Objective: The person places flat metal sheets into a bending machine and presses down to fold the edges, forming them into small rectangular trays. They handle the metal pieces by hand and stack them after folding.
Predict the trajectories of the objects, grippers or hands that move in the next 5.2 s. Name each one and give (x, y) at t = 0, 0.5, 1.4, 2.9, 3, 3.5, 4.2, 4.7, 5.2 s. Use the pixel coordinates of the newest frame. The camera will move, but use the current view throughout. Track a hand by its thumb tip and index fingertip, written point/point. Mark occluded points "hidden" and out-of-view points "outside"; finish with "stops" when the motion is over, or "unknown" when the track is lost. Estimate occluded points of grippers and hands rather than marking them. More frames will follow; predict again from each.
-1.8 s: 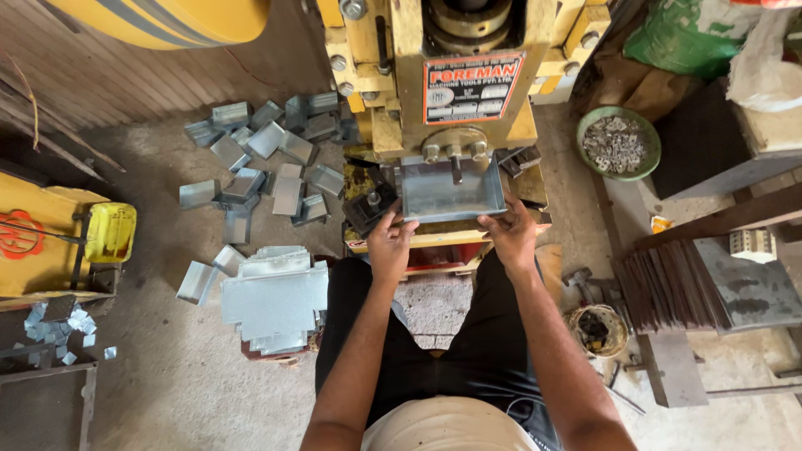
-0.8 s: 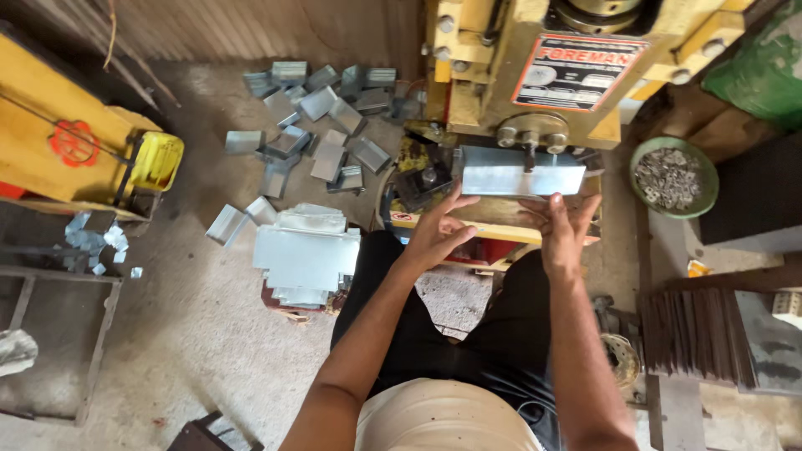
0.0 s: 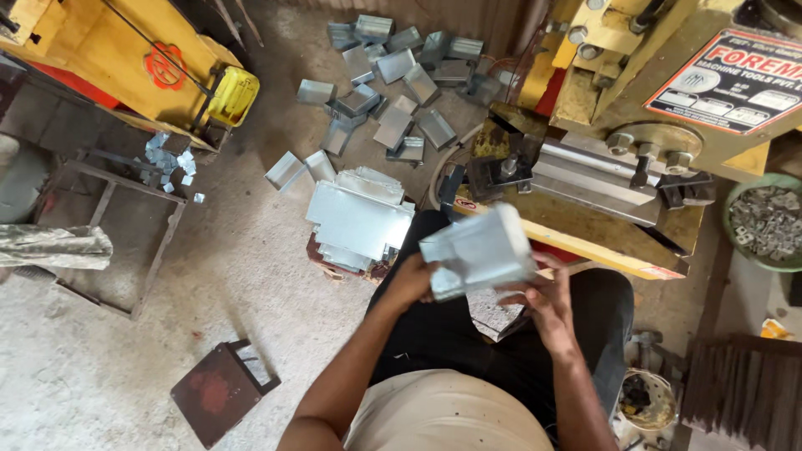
folded metal tray: (477, 252) (357, 84) hidden hidden hidden hidden hidden hidden hidden
notched metal tray sheet: (358, 220) (358, 220) (355, 218) (355, 205) (356, 200) (416, 180) (617, 251) (615, 225) (625, 217)
left hand: (439, 260)/(441, 267) (399, 236)/(398, 188) (377, 256)/(397, 214) (337, 219)/(305, 220) (329, 209)/(307, 217) (379, 220)/(381, 218) (514, 273)/(518, 236) (526, 226)/(531, 237) (513, 209)/(538, 226)
right hand: (528, 292)/(538, 261) (514, 301)/(512, 278) (535, 304)/(533, 285) (531, 297)/(523, 287) (535, 297)/(527, 288) (532, 293)/(509, 287) (624, 302)/(619, 284) (623, 273)/(640, 252) (673, 266)/(653, 241)

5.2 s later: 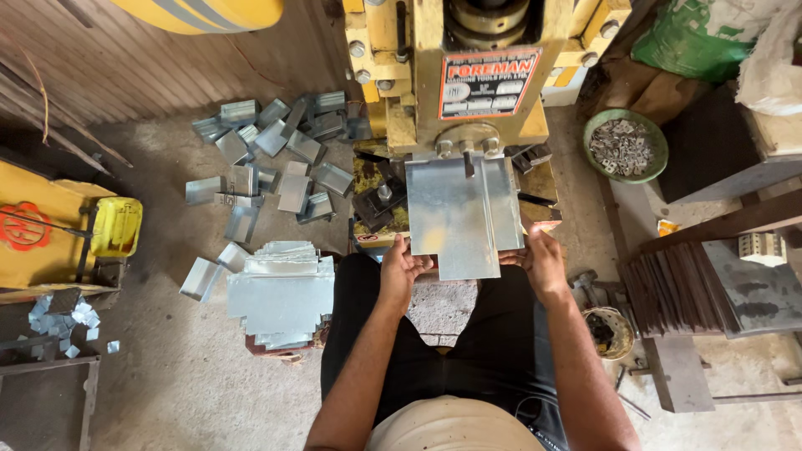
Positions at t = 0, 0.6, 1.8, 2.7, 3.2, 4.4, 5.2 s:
notched metal tray sheet: (462, 214) (469, 209) (483, 212) (464, 209) (467, 210) (459, 201) (464, 182)
left hand: (396, 234)/(425, 238) (392, 247)/(435, 240) (462, 243)/(455, 234) (407, 237)/(418, 238) (389, 236)/(422, 242) (428, 238)/(420, 221) (469, 198)/(477, 214)
right hand: (534, 228)/(516, 212) (520, 213)/(509, 207) (565, 289)/(552, 289) (537, 234)/(516, 220) (562, 231)/(522, 223) (479, 239)/(468, 243) (520, 236)/(487, 242)

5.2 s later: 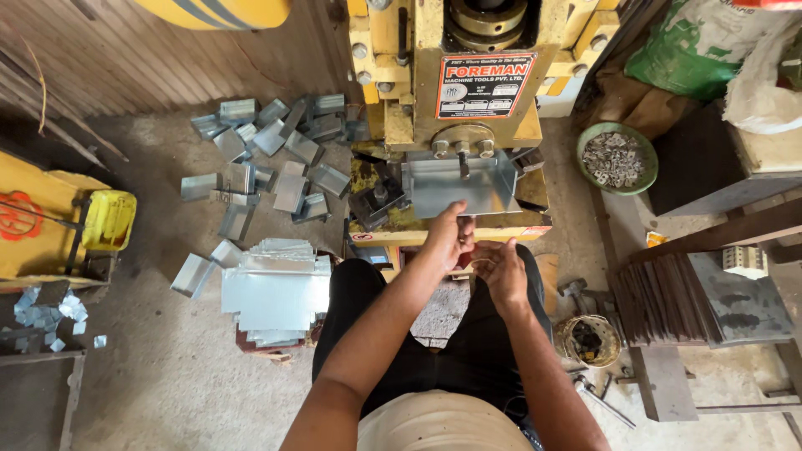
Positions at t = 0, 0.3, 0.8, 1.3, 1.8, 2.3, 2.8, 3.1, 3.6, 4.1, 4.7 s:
notched metal tray sheet: (460, 185) (488, 252) (454, 198) (454, 191) (458, 189) (455, 208) (403, 266) (287, 322) (229, 166) (318, 118) (318, 118)
notched metal tray sheet: (274, 294) (274, 294) (274, 294) (274, 294) (274, 294) (274, 294) (274, 294) (274, 294) (274, 294) (267, 299) (248, 281)
left hand: (464, 202)/(471, 218) (455, 258)/(463, 272) (430, 246)/(406, 226) (414, 222)/(400, 208) (424, 221)/(400, 195) (422, 227)/(399, 196) (369, 267)/(358, 250) (315, 338)/(298, 311) (276, 228)/(246, 194) (279, 315)/(249, 336) (240, 296)/(237, 299)
right hand: (514, 241)/(482, 246) (542, 237)/(499, 236) (473, 238)/(502, 199) (482, 220)/(502, 200) (478, 216)/(505, 186) (491, 218)/(496, 212) (461, 263)/(456, 256) (435, 308)/(427, 302) (448, 297)/(441, 289) stops

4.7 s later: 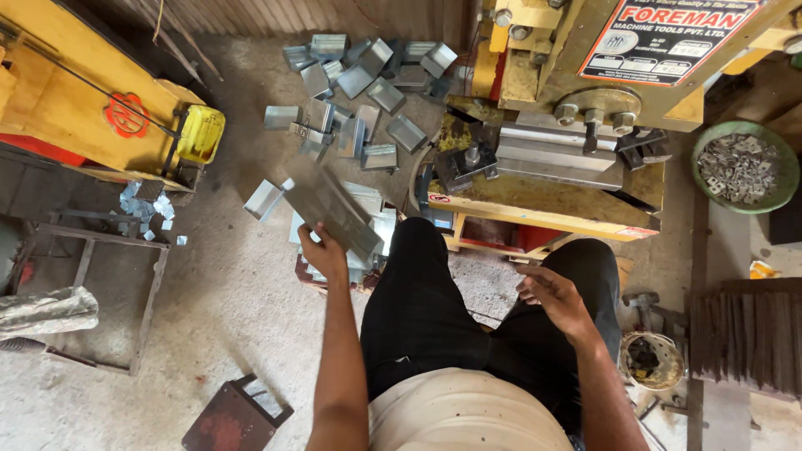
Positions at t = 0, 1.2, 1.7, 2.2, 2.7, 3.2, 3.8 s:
notched metal tray sheet: (332, 213) (562, 241) (530, 236) (529, 241) (542, 237) (544, 238) (539, 244)
left hand: (319, 225)/(315, 227) (471, 214)/(481, 206) (470, 235)/(476, 234) (471, 241)/(478, 242) (477, 247)/(484, 248) (476, 245)/(485, 241) (462, 263)/(470, 257)
right hand: (529, 282)/(519, 272) (603, 274)/(601, 248) (740, 283)/(699, 238) (654, 283)/(675, 237) (620, 286)/(620, 269) (602, 293)/(597, 284) (612, 277)/(612, 275)

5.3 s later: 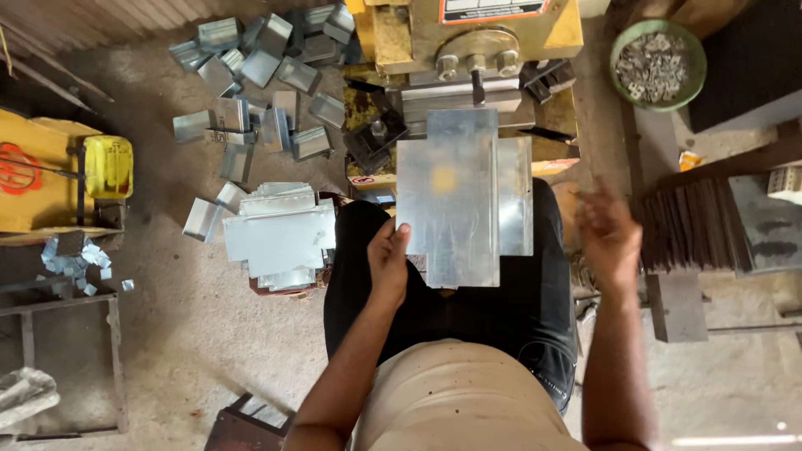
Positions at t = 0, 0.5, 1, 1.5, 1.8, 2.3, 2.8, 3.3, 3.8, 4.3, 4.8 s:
notched metal tray sheet: (464, 198) (475, 161) (470, 153) (473, 153) (472, 151) (489, 142) (455, 151) (473, 139) (472, 143) (484, 133) (466, 146)
left hand: (407, 226)/(415, 217) (428, 196)/(432, 179) (410, 178)/(417, 169) (389, 176)/(418, 163) (388, 176)/(424, 168) (404, 197)/(453, 197) (442, 200)/(426, 179) (418, 183)/(422, 178) (407, 175)/(424, 169) (399, 175)/(447, 178) (429, 201)/(415, 178)
right hand: (583, 214)/(588, 194) (547, 193)/(539, 189) (534, 181)/(539, 155) (584, 162)/(542, 158) (552, 128)/(525, 139) (553, 151)/(553, 148) (541, 231)/(529, 221) (531, 186)/(540, 151) (557, 156)/(536, 148) (541, 133)/(536, 132) (487, 196)/(472, 197)

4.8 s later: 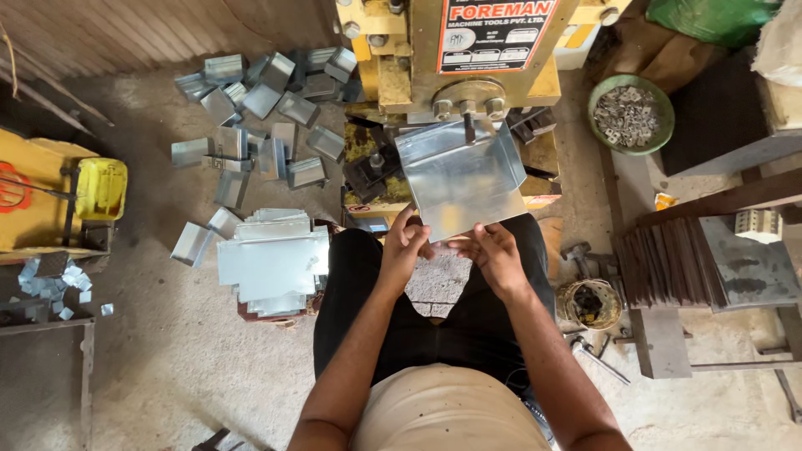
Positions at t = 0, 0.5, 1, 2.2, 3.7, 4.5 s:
notched metal tray sheet: (461, 177) (463, 164) (462, 165) (499, 252) (469, 137) (455, 210)
left hand: (426, 226)/(413, 205) (418, 203)/(405, 179) (413, 206)/(404, 185) (447, 241)/(463, 246) (422, 178)/(399, 174) (401, 228)/(398, 227)
right hand: (480, 223)/(466, 224) (463, 209)/(453, 212) (462, 208)/(452, 211) (547, 221)/(511, 204) (499, 172)/(527, 150) (503, 230)/(513, 209)

